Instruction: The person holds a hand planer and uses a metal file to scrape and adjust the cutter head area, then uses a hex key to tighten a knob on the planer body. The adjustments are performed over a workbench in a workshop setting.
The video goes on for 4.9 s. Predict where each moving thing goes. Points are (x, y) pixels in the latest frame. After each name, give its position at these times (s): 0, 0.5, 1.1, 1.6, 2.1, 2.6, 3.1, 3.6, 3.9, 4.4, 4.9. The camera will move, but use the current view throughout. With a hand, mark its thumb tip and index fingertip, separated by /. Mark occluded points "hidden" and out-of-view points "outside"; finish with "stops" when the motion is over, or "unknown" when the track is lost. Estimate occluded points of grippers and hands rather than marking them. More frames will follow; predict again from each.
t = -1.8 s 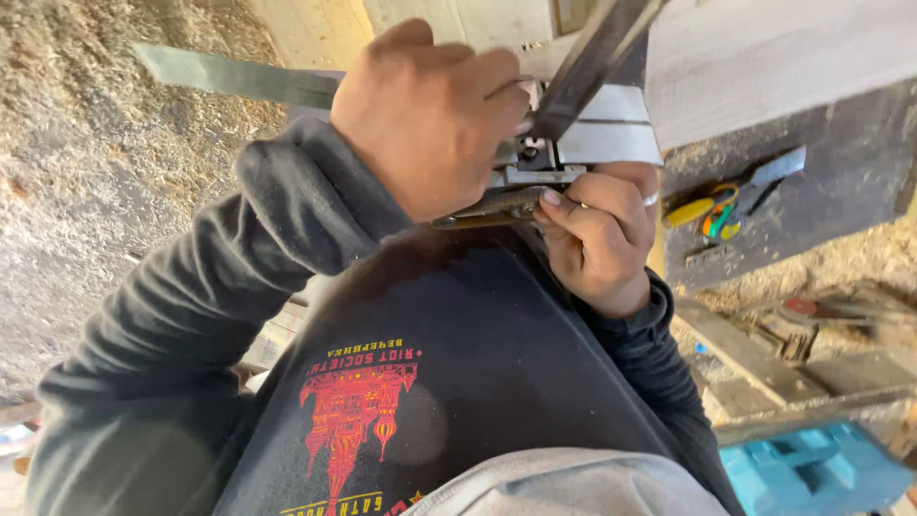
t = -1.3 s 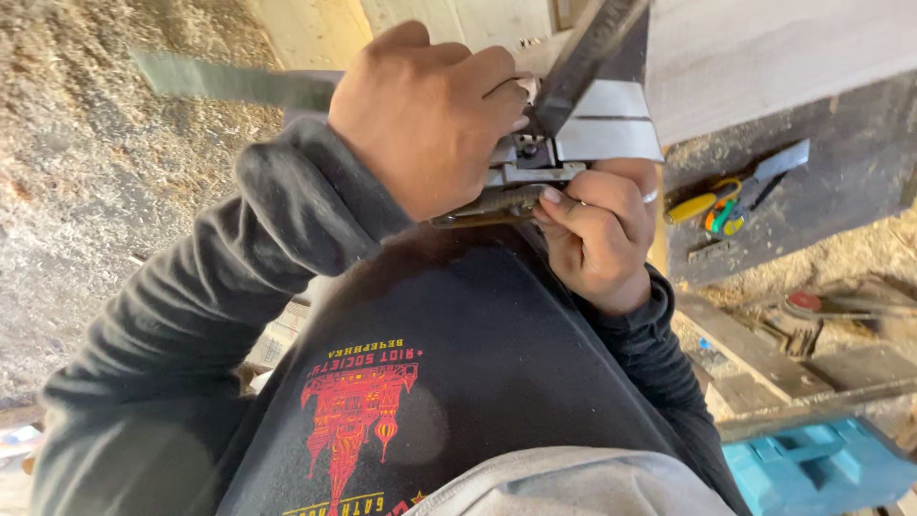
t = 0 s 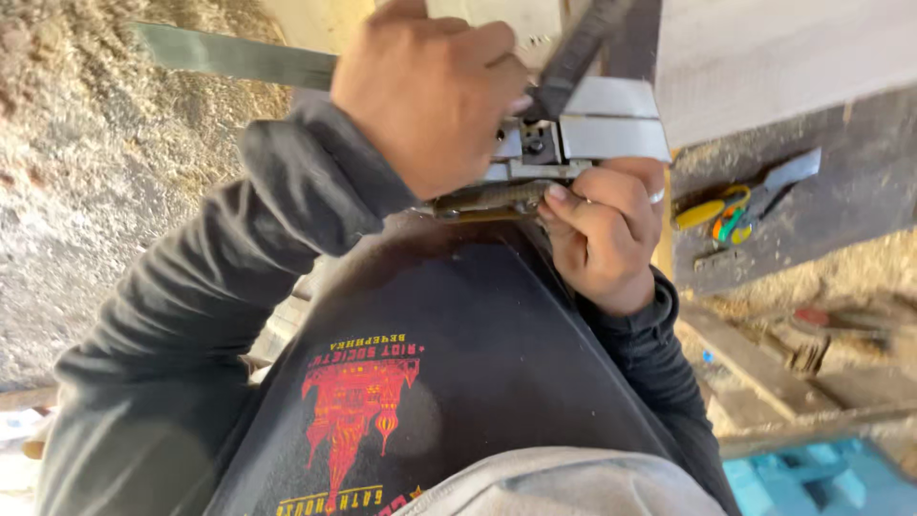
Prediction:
metal try square with dark handle: (540, 105) (544, 95) (552, 88) (552, 99) (551, 102) (541, 113) (550, 132) (551, 129) outside outside (509, 65)
red and silver electric hand planer: (512, 145) (508, 143) (510, 140) (511, 142) (513, 144) (511, 147) (515, 153) (517, 154) (534, 119) (485, 119) (479, 150)
left hand: (495, 109)/(500, 99) (501, 100)/(501, 92) (503, 112)/(505, 99) (505, 111)/(506, 99) (508, 107)/(500, 102) (500, 122)/(493, 110) (487, 141)/(506, 122) (498, 143)/(508, 124) (489, 41)/outside (358, 73)/outside (392, 107)/(424, 36)
right hand: (537, 190)/(558, 198) (535, 190)/(557, 198) (537, 187)/(559, 199) (538, 189)/(560, 197) (539, 188)/(558, 196) (551, 193)/(550, 191) (549, 194)/(542, 194) (558, 198)/(550, 198) (578, 168)/(587, 162) (542, 208)/(590, 179) (504, 248)/(562, 221)

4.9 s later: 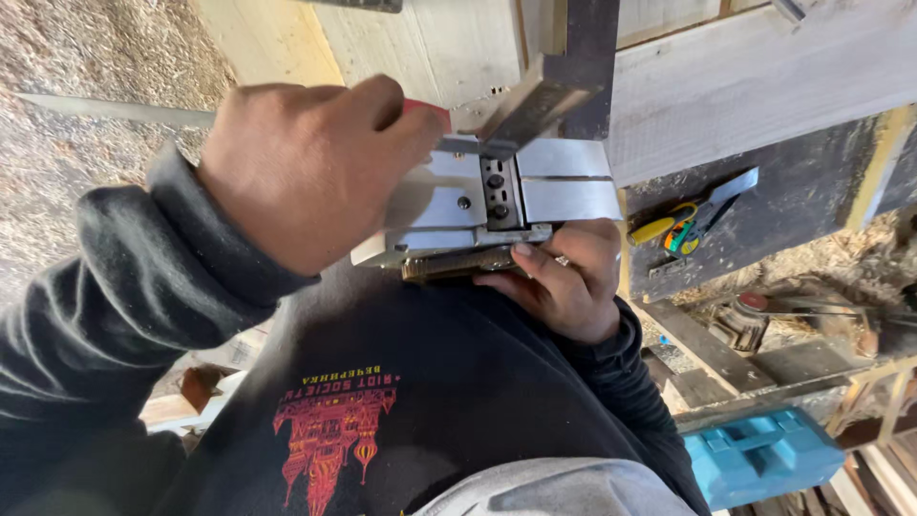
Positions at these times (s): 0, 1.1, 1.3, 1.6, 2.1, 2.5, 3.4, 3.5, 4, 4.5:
metal try square with dark handle: (484, 146) (494, 171) (509, 153) (507, 152) (507, 153) (499, 161) (497, 170) (504, 165) (502, 175) (505, 196)
left hand: (393, 177)/(418, 125) (440, 191)/(454, 147) (444, 197)/(464, 137) (446, 184)/(456, 142) (446, 185)/(457, 139) (447, 189)/(466, 138) (445, 187)/(462, 143) (441, 200)/(461, 147) (429, 200)/(453, 157) (444, 207)/(464, 172)
right hand: (481, 270)/(527, 254) (476, 272)/(514, 256) (476, 271)/(512, 257) (479, 271)/(508, 260) (476, 272)/(511, 257) stops

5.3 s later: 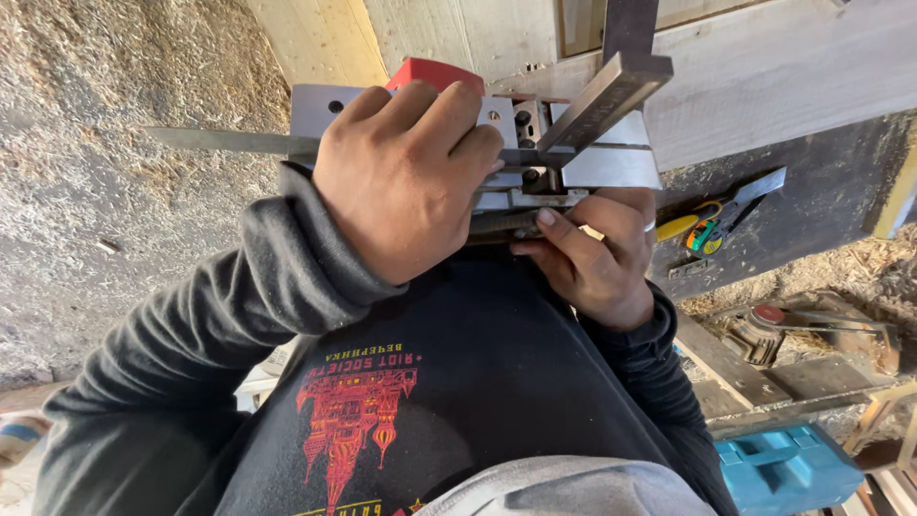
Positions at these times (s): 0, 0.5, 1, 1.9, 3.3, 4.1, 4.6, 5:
metal try square with dark handle: (533, 158) (537, 145) (536, 130) (537, 146) (545, 140) (539, 131) (545, 148) (542, 151)
left hand: (479, 175)/(480, 150) (479, 163)/(477, 144) (468, 153)/(467, 134) (480, 164)/(472, 141) (487, 155)/(481, 133) (478, 143)/(475, 126) (484, 163)/(476, 150) (481, 165)/(480, 149)
right hand: (512, 241)/(544, 220) (525, 227)/(538, 202) (516, 228)/(558, 205) (513, 231)/(558, 207) (513, 230)/(561, 208) (513, 226)/(557, 208) (512, 231)/(555, 212) (517, 226)/(546, 206)

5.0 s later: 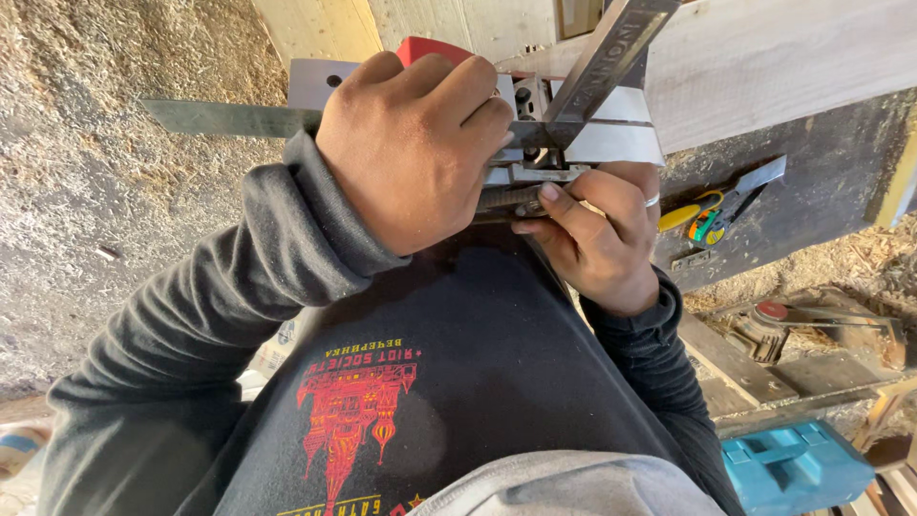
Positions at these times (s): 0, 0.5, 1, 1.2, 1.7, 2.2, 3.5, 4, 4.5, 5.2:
metal try square with dark handle: (539, 135) (538, 135) (523, 85) (521, 71) (520, 73) (523, 79) (518, 86) (527, 90) (519, 102) (527, 104)
red and silver electric hand planer: (506, 153) (505, 155) (493, 140) (490, 139) (487, 138) (487, 139) stops
left hand: (477, 151)/(475, 135) (478, 151)/(475, 134) (480, 101)/(465, 82) (482, 94)/(468, 75) (490, 90)/(476, 65) (490, 91)/(481, 70) (467, 103)/(458, 73) (477, 112)/(468, 81) (468, 119)/(460, 89) (475, 112)/(466, 95)

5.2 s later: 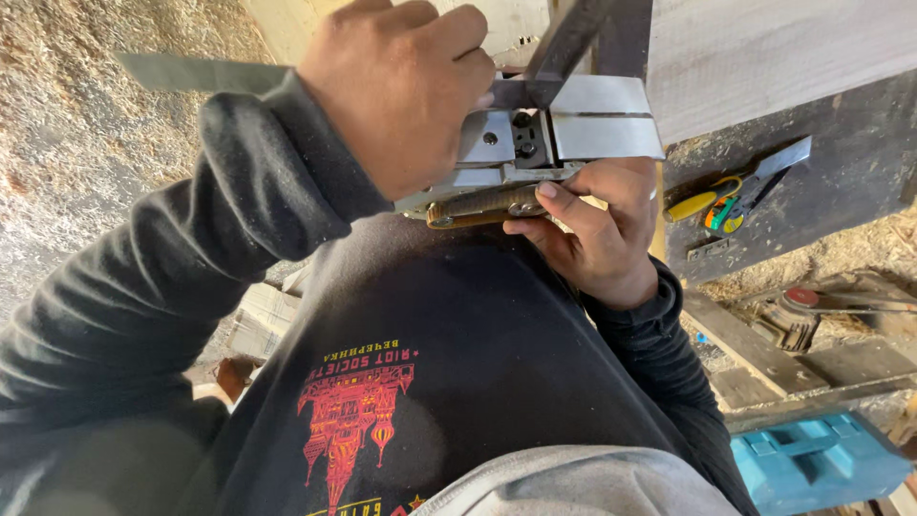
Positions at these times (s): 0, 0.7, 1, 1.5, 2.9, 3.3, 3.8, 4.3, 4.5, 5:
metal try square with dark handle: (521, 93) (522, 89) (513, 69) (511, 63) (518, 74) (523, 79) (511, 64) stops
left hand: (468, 104)/(457, 87) (461, 103)/(453, 82) (467, 85)/(454, 72) (473, 73)/(458, 63) (464, 85)/(457, 70) (464, 100)/(455, 85) (463, 77)/(454, 69) (458, 75)/(448, 64) (467, 71)/(452, 58) (459, 75)/(447, 63)
right hand: (505, 218)/(545, 194) (502, 217)/(545, 193) (504, 216)/(543, 193) (508, 212)/(529, 186) (505, 217)/(545, 189) (502, 219)/(545, 190) (502, 214)/(538, 188) (508, 209)/(520, 187) (510, 208)/(516, 185) (503, 215)/(542, 184)

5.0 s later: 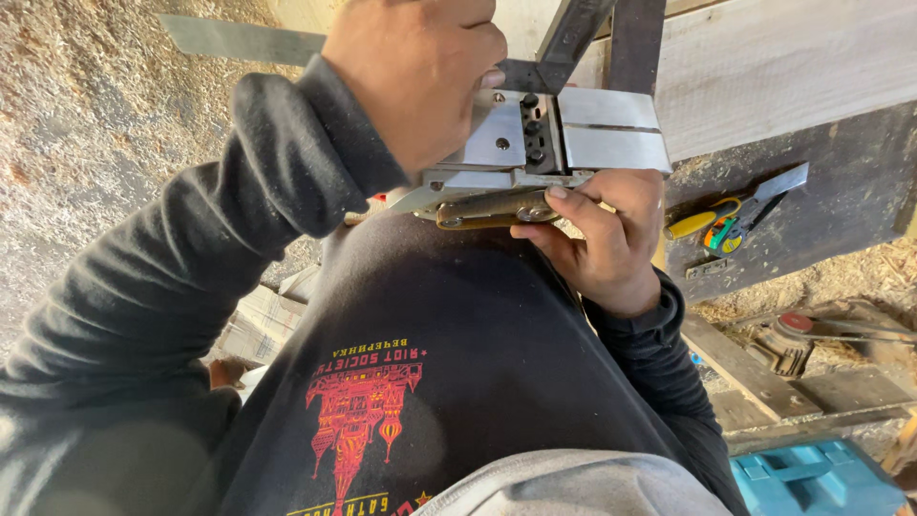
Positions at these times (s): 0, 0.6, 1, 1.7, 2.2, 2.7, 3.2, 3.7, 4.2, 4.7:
metal try square with dark handle: (530, 76) (550, 86) (532, 110) (537, 104) (536, 100) (525, 79) stops
left hand: (482, 89)/(471, 78) (484, 104)/(485, 81) (474, 115)/(479, 92) (487, 103)/(481, 88) (492, 118)/(475, 97) (480, 83)/(470, 77) (488, 82)/(476, 78) (479, 86)/(473, 76) (497, 82)/(481, 75) (487, 79)/(473, 75)
right hand: (515, 224)/(556, 196) (513, 227)/(560, 198) (513, 227)/(558, 199) (512, 224)/(553, 200) (514, 222)/(553, 200) (509, 222)/(551, 199) (521, 216)/(532, 196) (523, 213)/(525, 197) (515, 222)/(544, 193) (525, 214)/(525, 196)

